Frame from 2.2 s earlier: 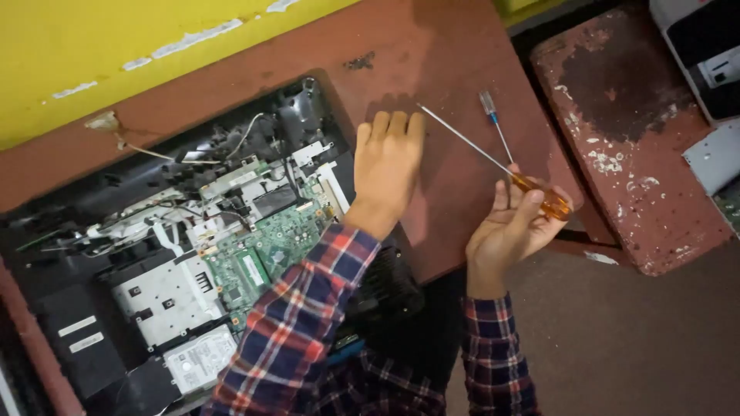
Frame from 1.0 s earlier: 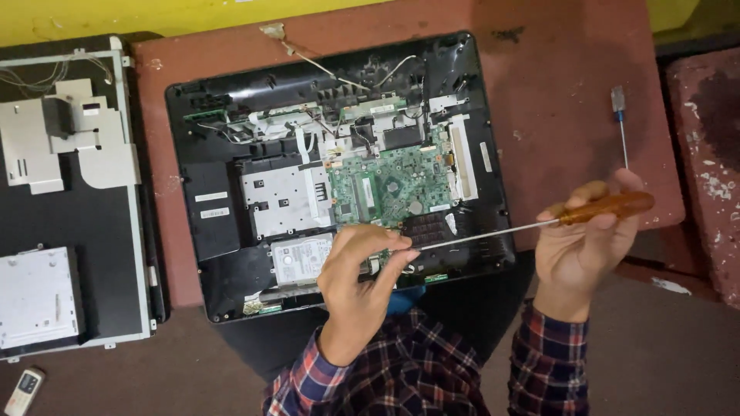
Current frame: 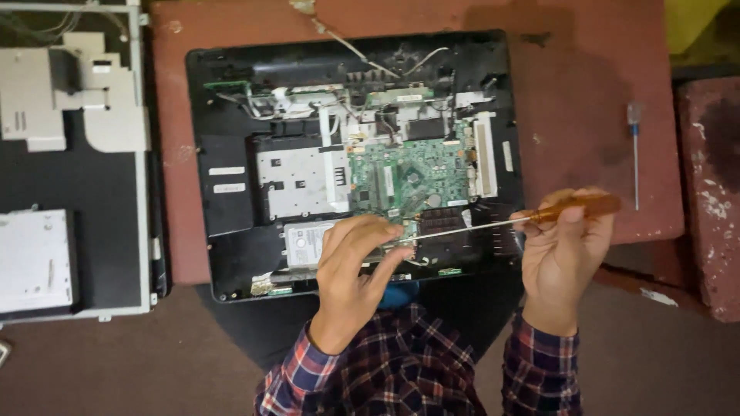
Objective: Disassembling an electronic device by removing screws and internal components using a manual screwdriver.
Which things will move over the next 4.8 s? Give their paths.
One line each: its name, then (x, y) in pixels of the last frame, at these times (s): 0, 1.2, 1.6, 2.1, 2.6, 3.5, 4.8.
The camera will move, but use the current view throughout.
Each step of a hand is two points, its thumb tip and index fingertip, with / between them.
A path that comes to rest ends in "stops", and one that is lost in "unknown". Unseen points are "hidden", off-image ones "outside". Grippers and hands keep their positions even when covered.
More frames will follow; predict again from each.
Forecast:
orange-handled screwdriver: (526, 218) (283, 204) (269, 207) (271, 206) (272, 206) (250, 274) hidden
left hand: (410, 252)/(399, 232) (289, 264)/(272, 242) (291, 264)/(271, 243) (293, 263)/(273, 246) (293, 265)/(273, 248) (294, 268)/(259, 241) (223, 321)/(203, 308)
right hand: (573, 210)/(578, 192) (271, 210)/(291, 161) (255, 220)/(270, 170) (258, 215)/(272, 172) (258, 219)/(272, 172) (238, 302)/(223, 255) (212, 305)/(201, 274)

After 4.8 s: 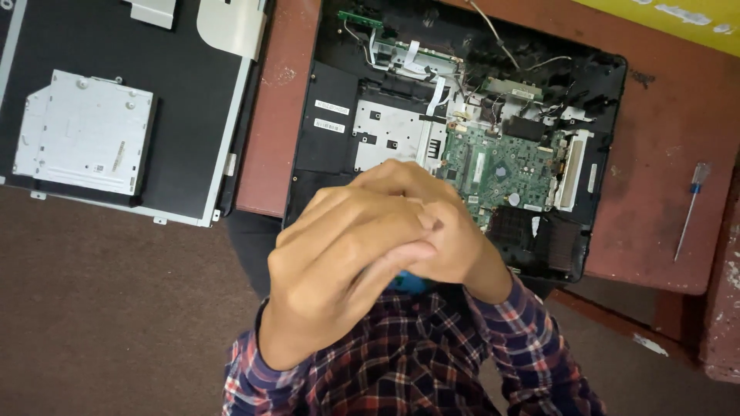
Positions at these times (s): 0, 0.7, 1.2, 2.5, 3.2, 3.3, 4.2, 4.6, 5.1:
left hand: (429, 241)/(429, 220) (404, 238)/(436, 223) (423, 247)/(411, 223) (402, 243)/(412, 235) (405, 250)/(421, 245) (388, 237)/(415, 240) (407, 244)/(435, 242) (423, 261)/(422, 245) (405, 260)/(408, 243)
right hand: (366, 228)/(353, 194) (380, 235)/(368, 227) (366, 229)/(360, 215) (358, 222)/(352, 204) (374, 220)/(367, 211) (387, 241)/(367, 223) (387, 236)/(407, 241) (372, 220)/(376, 232) (378, 233)/(380, 238)

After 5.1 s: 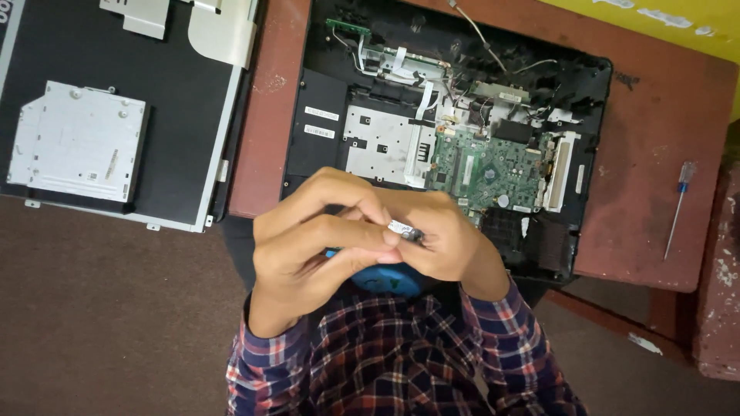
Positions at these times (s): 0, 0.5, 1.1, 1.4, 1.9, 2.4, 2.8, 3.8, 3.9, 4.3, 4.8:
orange-handled screwdriver: hidden hidden hidden hidden hidden (455, 246) (619, 250) (635, 229) (634, 230) (624, 227) (632, 215)
open black computer chassis with motherboard: (442, 138) (442, 138) (442, 138) (442, 138) (442, 138) (442, 138) (460, 144) (447, 157) stops
left hand: (395, 254)/(398, 237) (390, 256)/(413, 258) (408, 238)/(413, 227) (398, 251)/(408, 246) (356, 249)/(385, 266) (365, 223)/(390, 180) (325, 176)/(308, 137) (303, 179)/(316, 152) (305, 178)/(318, 151) (307, 179)/(321, 153) (309, 178)/(319, 146)
right hand: (371, 231)/(374, 236) (383, 220)/(407, 238) (374, 207)/(376, 179) (378, 240)/(386, 243) (356, 242)/(379, 255) (398, 260)/(402, 234) (641, 268)/(686, 263) (615, 253)/(629, 250) (613, 253)/(627, 250) (605, 256)/(626, 254) (595, 242)/(610, 235)

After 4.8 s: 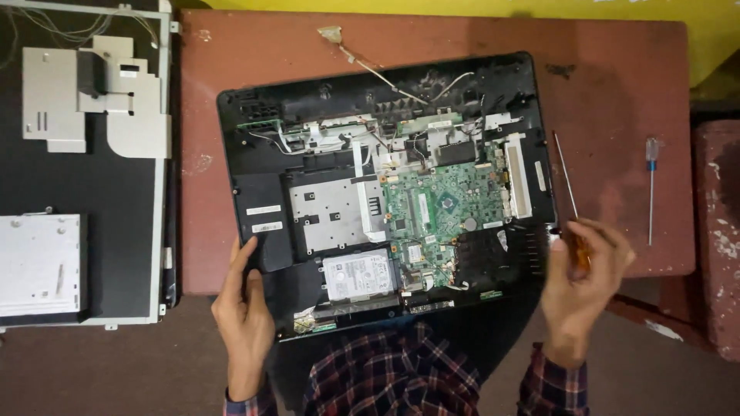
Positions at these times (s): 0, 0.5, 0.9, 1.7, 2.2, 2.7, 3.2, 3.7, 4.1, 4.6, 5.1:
open black computer chassis with motherboard: (387, 199) (379, 200) (372, 197) (364, 194) (366, 194) (368, 195) (367, 194) (366, 193) (367, 193) (369, 195) (373, 198)
left hand: (254, 275)/(252, 242) (272, 267)/(250, 239) (272, 267)/(243, 238) stops
right hand: (557, 240)/(572, 227) (477, 226)/(487, 194) (503, 162)/(495, 144) (539, 159)/(521, 149) (532, 157)/(519, 148) (517, 161)/(516, 150) (555, 163)/(553, 146) (516, 162)/(524, 159) (518, 161)/(525, 164) (523, 159)/(516, 151) (521, 160)/(513, 154)

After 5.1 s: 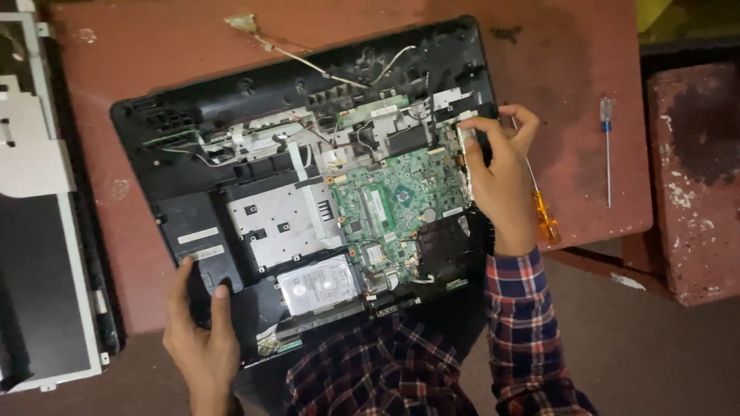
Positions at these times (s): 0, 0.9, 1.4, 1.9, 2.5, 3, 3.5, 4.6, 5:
open black computer chassis with motherboard: (318, 196) (327, 199) (336, 197) (336, 194) (344, 186) stops
silver optical drive: hidden outside outside outside outside outside outside (132, 327) (124, 318)
left hand: (217, 288)/(187, 263) (216, 290)/(188, 261) (217, 289)/(191, 258) (218, 286)/(193, 259) (220, 288)/(193, 258) (92, 406)/(96, 379) outside (93, 406)/(59, 393) (86, 387)/(27, 396)
right hand: (469, 138)/(460, 132) (407, 167)/(417, 151) (336, 187)/(339, 181) (345, 186)/(341, 181) (327, 196)/(325, 182) (11, 376)/outside outside outside/(147, 339) (300, 328)/(287, 320)

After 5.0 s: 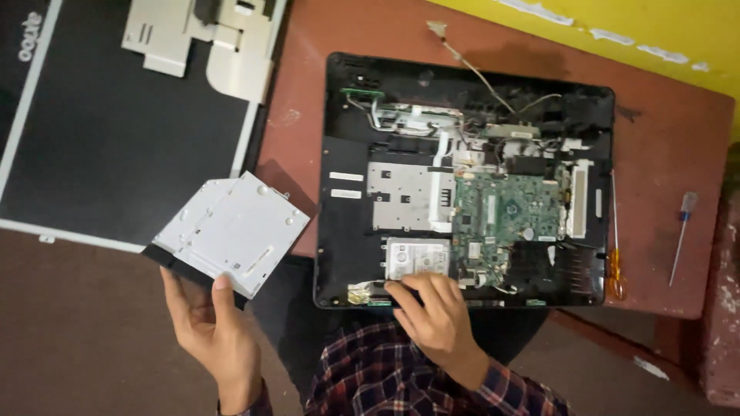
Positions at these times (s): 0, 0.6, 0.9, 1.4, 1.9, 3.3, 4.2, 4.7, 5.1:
open black computer chassis with motherboard: (465, 191) (473, 203) (473, 203) (472, 198) (473, 199) (477, 192) stops
silver optical drive: (231, 237) (293, 198) (295, 200) (315, 202) (332, 207) (338, 203) stops
left hand: (217, 278)/(161, 268) (284, 214)/(250, 180) (286, 211)/(256, 179) (306, 203)/(286, 171) (307, 209)/(288, 173) (332, 207)/(312, 178) (335, 206)/(313, 182) (334, 206)/(306, 179) (336, 206)/(307, 180)
right hand: (394, 298)/(390, 286) (409, 298)/(403, 295) (408, 299)/(402, 295) (407, 300)/(401, 291) (405, 302)/(399, 292) (387, 202)/(390, 170) (391, 194)/(392, 165) (386, 196)/(386, 169) (387, 195)/(386, 172)

